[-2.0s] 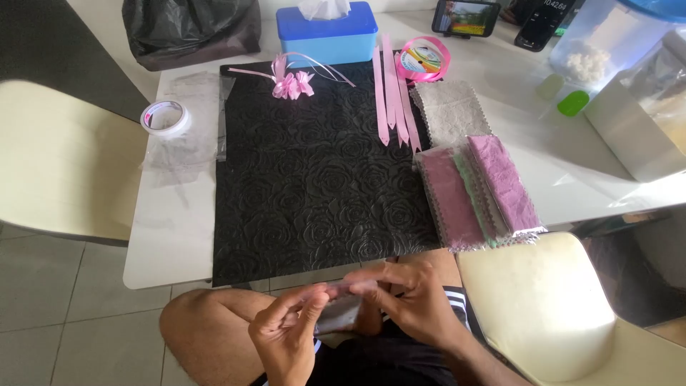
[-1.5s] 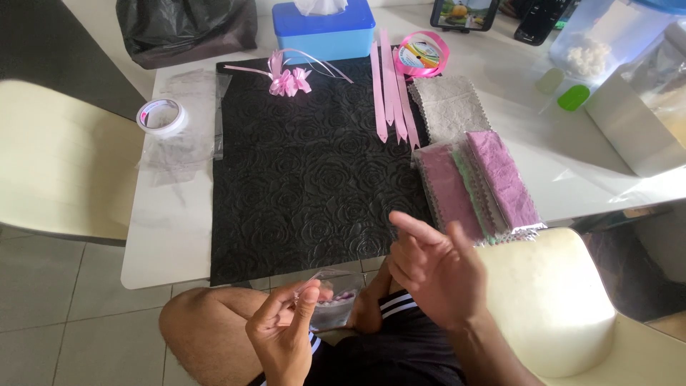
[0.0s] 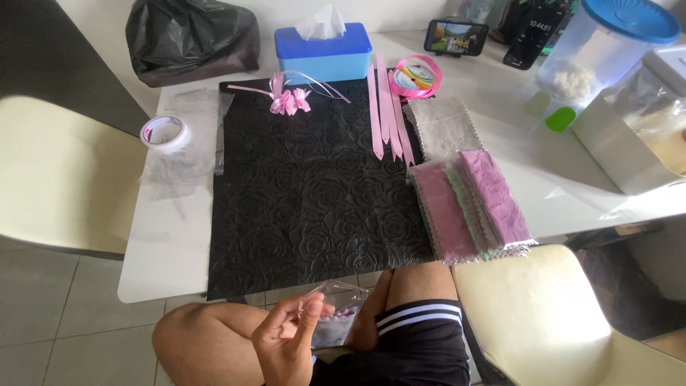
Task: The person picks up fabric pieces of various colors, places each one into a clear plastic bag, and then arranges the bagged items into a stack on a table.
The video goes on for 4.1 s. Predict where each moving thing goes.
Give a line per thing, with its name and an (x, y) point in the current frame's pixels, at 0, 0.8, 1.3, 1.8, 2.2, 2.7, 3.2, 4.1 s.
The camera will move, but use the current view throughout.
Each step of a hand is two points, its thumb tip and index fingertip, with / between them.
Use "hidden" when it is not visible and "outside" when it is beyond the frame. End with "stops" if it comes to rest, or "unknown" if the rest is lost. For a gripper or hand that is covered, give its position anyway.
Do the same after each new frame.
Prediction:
gray fabric in clear plastic bag: (333, 320) (337, 320) (336, 321) (330, 329) (334, 327) (343, 325) (331, 314) (449, 273)
left hand: (317, 304)/(320, 299) (320, 303)/(323, 299) (317, 303)/(320, 302) (316, 311)/(317, 307) (309, 314)/(313, 309) (320, 309)/(316, 302) (307, 302)/(288, 289) (359, 314)/(363, 311)
right hand: (552, 339)/(454, 347) (504, 350)/(468, 349) unknown

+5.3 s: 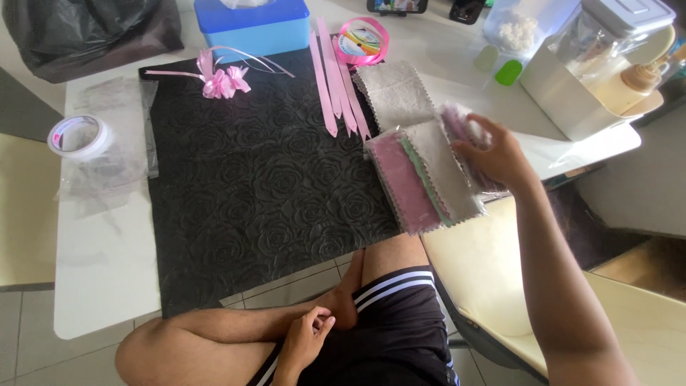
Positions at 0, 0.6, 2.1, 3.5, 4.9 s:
pink fabric piece with scalloped edges: hidden hidden hidden (277, 199) (262, 207)
bundle of bagged purple fabrics: (472, 150) (475, 160) (451, 147) stops
left hand: (333, 319)/(331, 318) (332, 319)/(330, 319) (330, 321)/(328, 319) (241, 222)/(233, 216) (238, 223)/(243, 203)
right hand: (455, 143)/(464, 119) (479, 143)/(482, 137) (386, 120)/(389, 125) (312, 195)/(304, 186) (291, 202)/(275, 181)

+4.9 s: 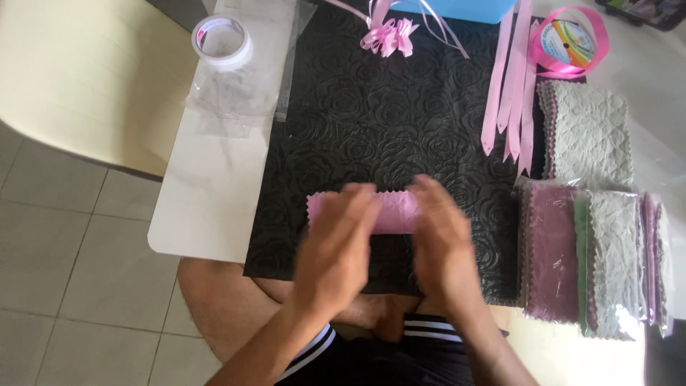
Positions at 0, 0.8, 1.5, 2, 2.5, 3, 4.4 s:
pink fabric piece with scalloped edges: (386, 212) (358, 217) (362, 214) (373, 216) stops
clear plastic bag: hidden hidden (244, 95) (248, 92) (364, 268) (342, 229) (343, 227)
left hand: (361, 225)/(374, 204) (314, 196)/(309, 171) (239, 101)/(236, 103) (226, 85)/(241, 100) (289, 234)/(352, 228) (269, 267)/(274, 245) (214, 282)/(219, 255)
right hand: (419, 220)/(414, 190) (384, 247)/(402, 197) (384, 247)/(401, 197) (419, 228)/(428, 194) (395, 265)/(397, 262) (417, 201)/(415, 197) (443, 197)/(442, 188)

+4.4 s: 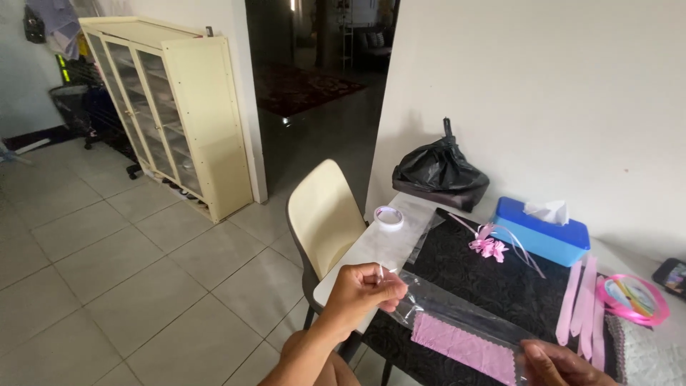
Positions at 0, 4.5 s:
clear plastic bag: (456, 320) (414, 311)
left hand: (405, 290)/(403, 286) (417, 303)/(412, 313)
right hand: (525, 347)/(524, 342) (517, 360)/(512, 363)

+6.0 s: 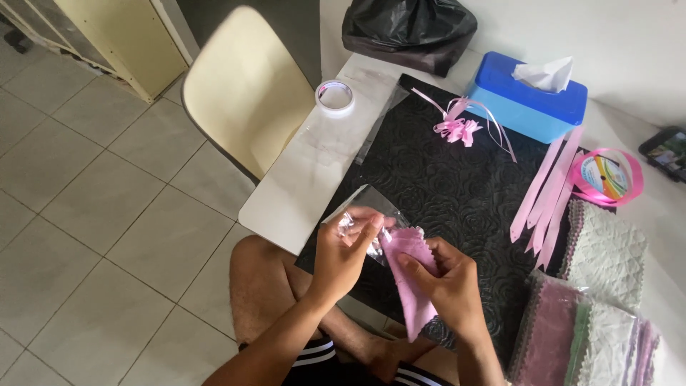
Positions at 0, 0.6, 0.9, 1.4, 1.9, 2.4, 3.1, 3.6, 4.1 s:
pink fabric piece with scalloped edges: (412, 279) (412, 283) (425, 284) (418, 276) (420, 280) (417, 272) (410, 271) (399, 264) (390, 250)
clear plastic bag: (370, 222) (383, 234) (398, 239) (385, 235) (391, 244) (393, 249) (387, 250) (389, 254) (388, 247)
left hand: (380, 220)/(383, 223) (401, 243)/(403, 234) (406, 252)/(406, 236) (403, 242)/(404, 228) (417, 266)/(416, 246) (404, 250)/(424, 249) (391, 250)/(404, 250) (390, 252)/(367, 280) (393, 252)/(406, 263)
right hand: (401, 258)/(406, 259) (411, 254)/(413, 260) (416, 248)/(426, 258) (424, 255)/(423, 252) (416, 245)/(430, 243) (420, 245)/(418, 239) (411, 263)/(417, 248) stops

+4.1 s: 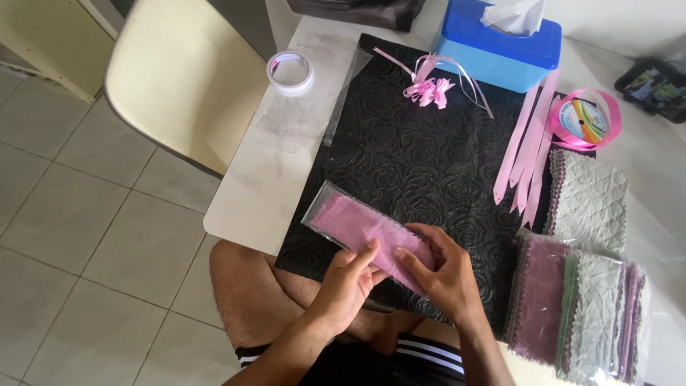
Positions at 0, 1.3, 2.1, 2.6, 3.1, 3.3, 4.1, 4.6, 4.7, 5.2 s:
pink fabric piece with scalloped edges: (373, 238) (371, 256) (357, 227) (380, 228) (377, 242) (359, 286) (372, 246) (393, 262) (414, 264) (637, 328)
clear plastic bag: (371, 236) (376, 255) (363, 223) (397, 213) (389, 230) (372, 265) (384, 227) (394, 260) (415, 262) (637, 328)
left hand: (376, 242)/(392, 251) (374, 253)/(374, 233) (355, 246)/(352, 223) (335, 274)/(359, 213) (360, 282)/(374, 233) (364, 251)/(367, 239) (356, 219)/(366, 216) (375, 220)/(368, 213) (402, 237)/(383, 197) (466, 281)/(465, 288)
right hand: (398, 252)/(404, 229) (405, 262)/(414, 220) (398, 223)/(389, 216) (471, 177)/(449, 177) (457, 218)/(445, 195) (427, 222)/(429, 200) (416, 217)/(412, 207) (414, 253)/(413, 236) (437, 257)/(430, 246) (681, 273)/(684, 256)

